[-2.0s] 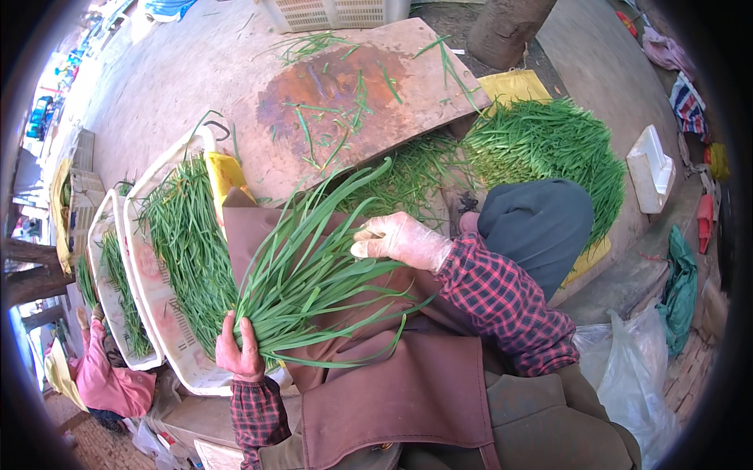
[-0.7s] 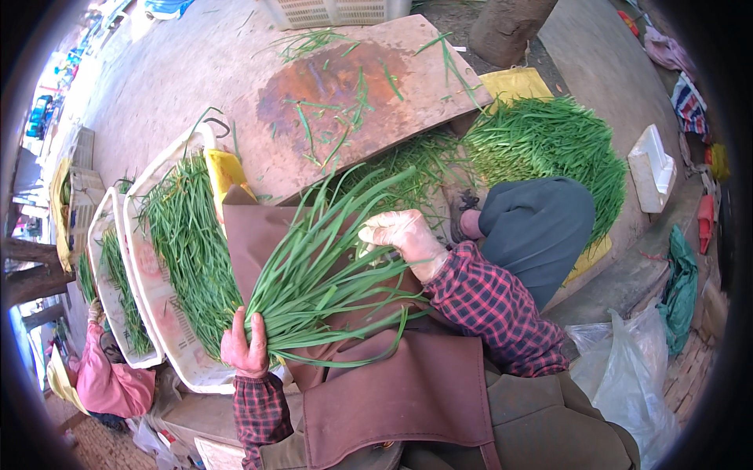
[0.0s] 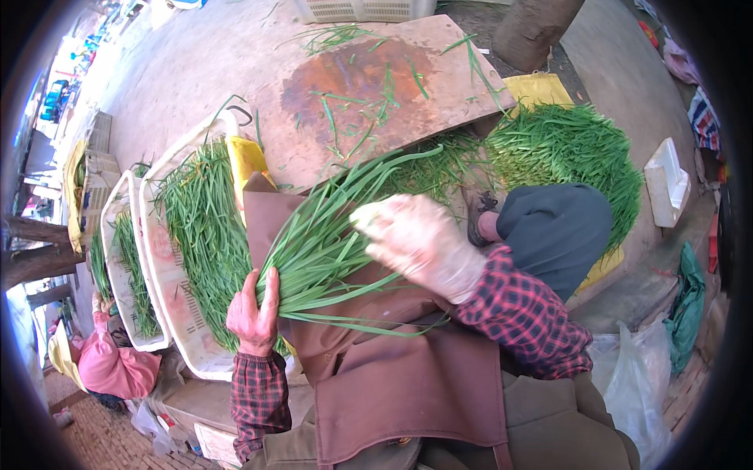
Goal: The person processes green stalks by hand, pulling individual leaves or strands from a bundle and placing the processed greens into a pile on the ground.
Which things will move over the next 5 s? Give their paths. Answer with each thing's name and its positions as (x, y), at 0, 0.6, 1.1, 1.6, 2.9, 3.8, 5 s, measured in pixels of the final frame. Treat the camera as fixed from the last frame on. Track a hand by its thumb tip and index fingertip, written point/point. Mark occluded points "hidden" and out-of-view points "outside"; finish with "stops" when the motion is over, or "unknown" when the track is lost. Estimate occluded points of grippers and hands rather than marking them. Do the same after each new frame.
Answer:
bunch of green chives: (320, 249) (318, 243) (316, 246) (321, 209) (356, 237) (353, 232) (354, 219)
left hand: (264, 288)/(269, 269) (266, 279)/(267, 256) (255, 280)/(252, 252) (298, 290)/(287, 260) (363, 308)/(355, 289) (360, 303)/(355, 289) (370, 296)/(359, 282)
right hand: (376, 241)/(365, 218) (367, 235)/(360, 220) (372, 226)/(366, 226) (372, 224)/(363, 204) (356, 235)/(352, 209) (422, 207)/(413, 208) (367, 239)/(362, 241)

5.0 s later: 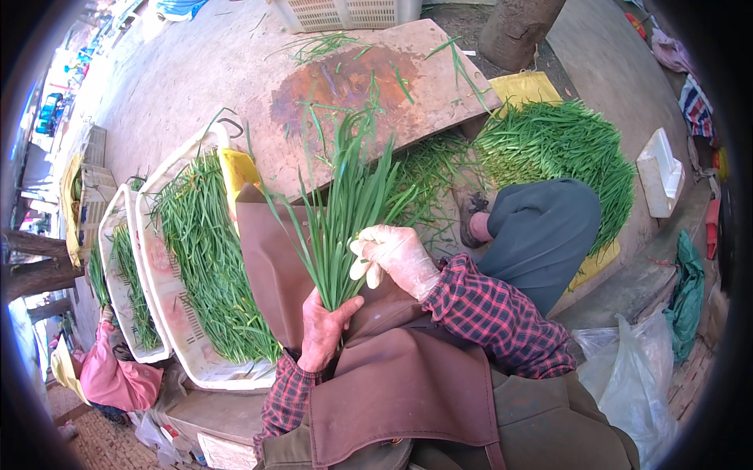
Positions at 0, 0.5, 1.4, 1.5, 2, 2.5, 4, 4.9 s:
bunch of green chives: (344, 226) (333, 225) (312, 262) (317, 265) (321, 277) (317, 275) (323, 272) (339, 250)
left hand: (362, 301)/(351, 287) (355, 297)/(347, 285) (318, 345)/(318, 336) (319, 349)/(319, 340) (322, 359)/(321, 349) (322, 357)/(322, 348) (332, 352)/(331, 343) (338, 339)/(337, 330)
right hand: (356, 245)/(351, 247) (365, 248)/(360, 253) (446, 176)/(438, 172) (437, 189)/(431, 184) (403, 245)/(402, 245) (437, 189)/(434, 185) (370, 268)/(361, 251) (382, 226)/(378, 219)

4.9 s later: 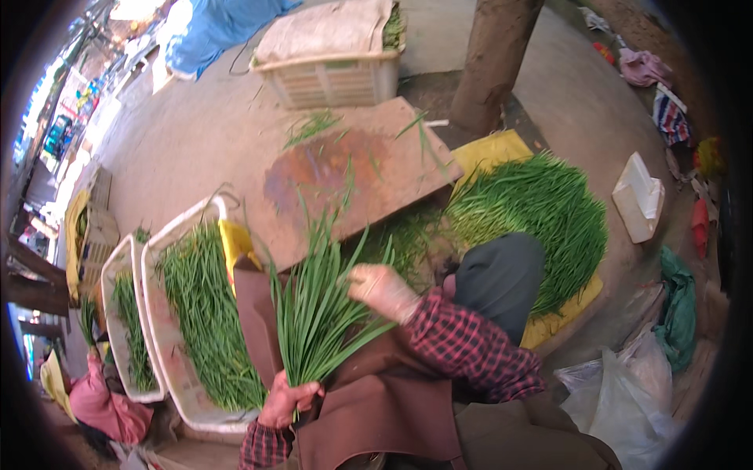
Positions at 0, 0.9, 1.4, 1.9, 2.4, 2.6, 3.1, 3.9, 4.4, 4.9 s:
bunch of green chives: (318, 311) (314, 320) (320, 322) (324, 312) (300, 306) (280, 286) (304, 232) (295, 180) (330, 173) (484, 193)
left hand: (317, 386)/(317, 378) (321, 385)/(319, 383) (325, 380)/(321, 376) (330, 375)/(326, 365) (313, 364)/(310, 358) (293, 340)/(296, 338) (333, 299)/(327, 286) (303, 217)/(305, 206) (323, 233)/(325, 224) (444, 178)/(444, 188)
right hand: (353, 291)/(350, 285) (349, 300)/(341, 291) (364, 276)/(362, 269) (323, 309)/(326, 314) (368, 273)/(367, 280) (372, 292)/(370, 287) (292, 260)/(290, 246) (301, 214)/(303, 212) (335, 237)/(339, 197) (470, 187)/(469, 174)

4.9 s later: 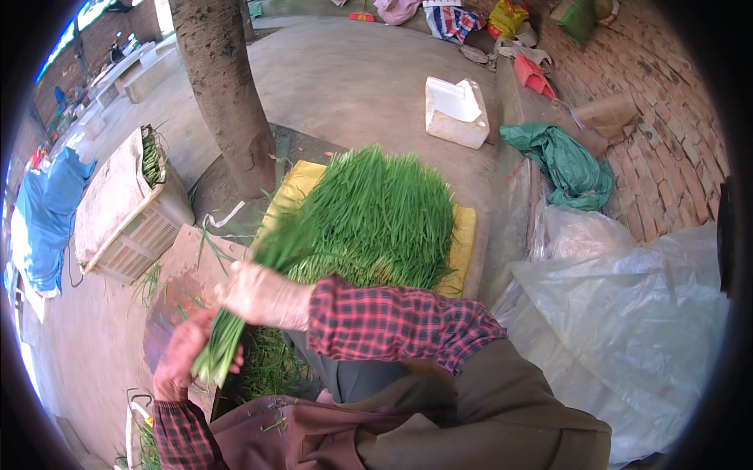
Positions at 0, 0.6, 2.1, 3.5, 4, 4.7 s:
bunch of green chives: (249, 291) (397, 171) (378, 182) hidden hidden hidden
left hand: (199, 321)/(221, 313) (228, 361)/(236, 364) (228, 384)/(233, 381) outside outside outside
right hand: (237, 295)/(230, 285) (386, 170)/(397, 177) (374, 183)/(383, 164) (236, 359)/(230, 355) (235, 357)/(236, 356) (241, 357)/(243, 357)

